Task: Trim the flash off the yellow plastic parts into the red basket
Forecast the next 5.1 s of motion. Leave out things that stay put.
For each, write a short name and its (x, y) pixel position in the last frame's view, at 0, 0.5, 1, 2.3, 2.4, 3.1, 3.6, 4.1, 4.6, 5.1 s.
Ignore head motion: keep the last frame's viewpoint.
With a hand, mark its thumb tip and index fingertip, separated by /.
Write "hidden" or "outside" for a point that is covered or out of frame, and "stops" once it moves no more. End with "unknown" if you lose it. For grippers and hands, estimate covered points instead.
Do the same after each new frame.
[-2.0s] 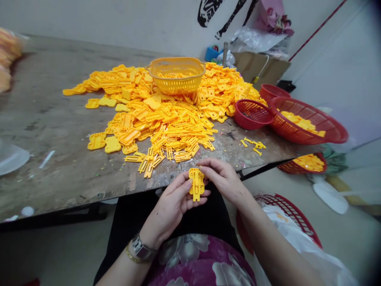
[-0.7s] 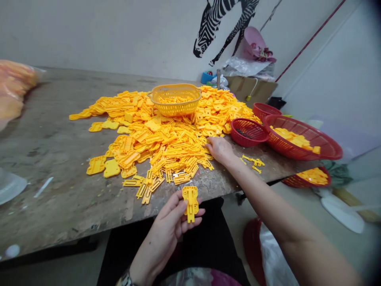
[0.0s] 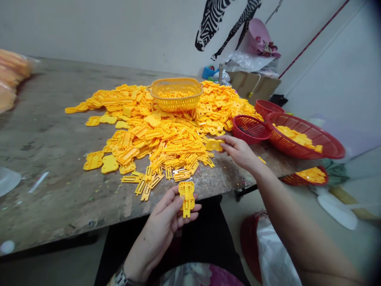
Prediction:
yellow plastic cover with square hole: (215, 145) (218, 175) (214, 176) (198, 197) (197, 197) (194, 200) stops
left hand: (185, 196)/(189, 191) (188, 199)/(191, 192) (188, 199)/(192, 192) (188, 198)/(195, 190) (188, 198)/(195, 191) (188, 199)/(196, 193) (189, 199)/(197, 193) (190, 200)/(196, 191) (190, 201)/(197, 192) (193, 203)/(197, 189)
right hand: (221, 144)/(214, 139) (222, 168)/(213, 167) (212, 183)/(216, 167) (201, 212)/(197, 186) (201, 213)/(196, 187) (198, 214)/(193, 188) stops

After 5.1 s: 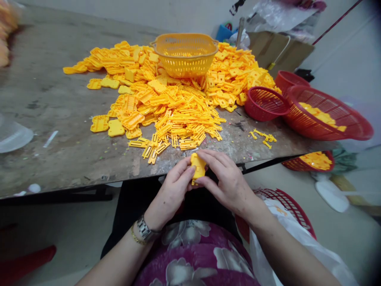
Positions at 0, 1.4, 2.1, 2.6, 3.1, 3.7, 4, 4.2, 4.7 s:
left hand: (198, 167)/(202, 156) (200, 172)/(204, 171) (195, 169)/(199, 171) (193, 166)/(197, 169) (196, 165)/(202, 162) (201, 170)/(203, 167) (198, 170)/(201, 164) (197, 168)/(199, 161) (202, 178)/(207, 174)
right hand: (200, 179)/(196, 155) (209, 158)/(204, 157) (202, 168)/(200, 163) (193, 185)/(200, 144) (193, 187)/(195, 149) (195, 184)/(195, 149) (192, 190)/(196, 149) (194, 187)/(197, 149) (205, 167)/(201, 166)

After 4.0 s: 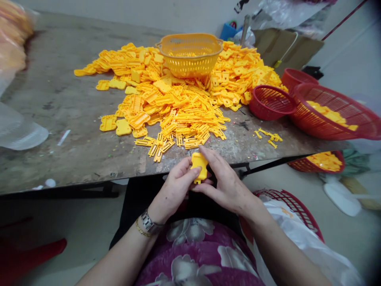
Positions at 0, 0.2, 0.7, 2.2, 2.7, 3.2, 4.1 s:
left hand: (203, 168)/(205, 162) (202, 166)/(204, 159) (207, 176)/(212, 172) unknown
right hand: (197, 187)/(201, 148) (199, 184)/(202, 147) (210, 165)/(205, 164) (374, 108)/(366, 111) (343, 98)/(335, 95) (240, 110)/(238, 110) (217, 115)/(213, 113)

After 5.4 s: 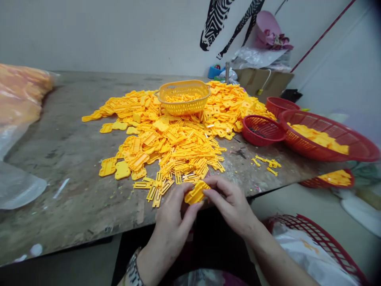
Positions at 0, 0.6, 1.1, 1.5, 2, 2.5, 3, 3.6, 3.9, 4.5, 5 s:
yellow ribbed plastic plate: (196, 193) (197, 203) (196, 204) (195, 199) (205, 196) (210, 197) (204, 195) stops
yellow slotted plastic strip: hidden (216, 163) (219, 165) (226, 173) (217, 190) (217, 196) (246, 170) (251, 158) (248, 161) (246, 163) (243, 159)
left hand: (196, 202)/(195, 189) (197, 206)/(201, 196) (201, 209)/(202, 200) (200, 205)/(203, 198) (210, 203)/(212, 191) (218, 207)/(216, 195) (211, 202)/(210, 194) stops
right hand: (206, 191)/(200, 187) (216, 178)/(212, 173) (225, 169)/(227, 171) (233, 178)/(231, 177) (226, 196)/(218, 190) (220, 201)/(213, 195) (251, 175)/(246, 172) (256, 160)/(255, 161) (252, 163)/(252, 166) (249, 165)/(249, 168) (247, 162)/(247, 165)

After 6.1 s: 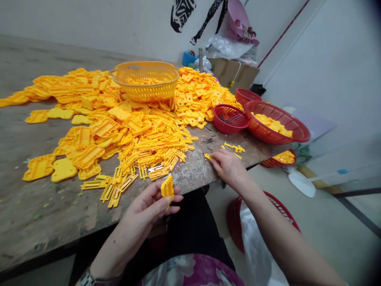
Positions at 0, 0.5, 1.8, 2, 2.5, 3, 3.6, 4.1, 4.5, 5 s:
yellow ribbed plastic plate: (168, 189) (168, 190) (169, 189) (169, 189) (169, 189) (168, 182) (172, 180) (171, 181) (167, 181) (165, 180)
yellow slotted plastic strip: (208, 157) (212, 154) (213, 158) (212, 157) (211, 154) (206, 164) (195, 178) (192, 180) (192, 180) (186, 185)
left hand: (173, 195)/(175, 187) (173, 195)/(176, 187) (174, 196)/(176, 187) (174, 196)/(176, 187) (174, 195)/(176, 187) (173, 188)/(177, 177) (176, 185)/(179, 172) (176, 188)/(178, 175) (171, 186)/(175, 175) (166, 184)/(171, 178)
right hand: (211, 159)/(211, 162) (214, 156)/(215, 159) (216, 160)/(215, 161) (215, 159)/(214, 159) (215, 158)/(212, 157) (212, 169)/(207, 163) (202, 184)/(196, 177) (200, 186)/(193, 180) (199, 187)/(192, 181) (193, 192)/(186, 185)

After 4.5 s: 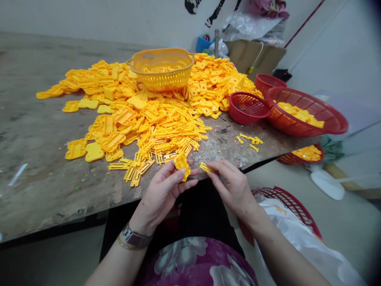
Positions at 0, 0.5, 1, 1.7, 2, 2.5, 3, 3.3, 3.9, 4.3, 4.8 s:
yellow slotted plastic strip: (205, 168) (200, 171) (193, 172) (190, 171) (190, 172) (190, 172) (186, 172) (185, 173) (184, 178) stops
left hand: (186, 170)/(190, 161) (181, 168)/(186, 164) (183, 171)/(189, 161) (186, 173)/(193, 164) (187, 174)/(192, 163) (190, 175)/(195, 166) (190, 176)/(193, 168) (188, 174)/(189, 173) (184, 174)/(184, 174) (183, 174)/(186, 167) (185, 174)/(185, 174)
right hand: (213, 174)/(206, 168) (207, 178)/(201, 171) (201, 181)/(194, 174) (199, 181)/(193, 173) (198, 181)/(193, 173) (197, 182)/(191, 175) (195, 183)/(188, 176) (193, 186)/(186, 176) (190, 191)/(186, 177) (191, 189)/(185, 177) (189, 189)/(186, 180)

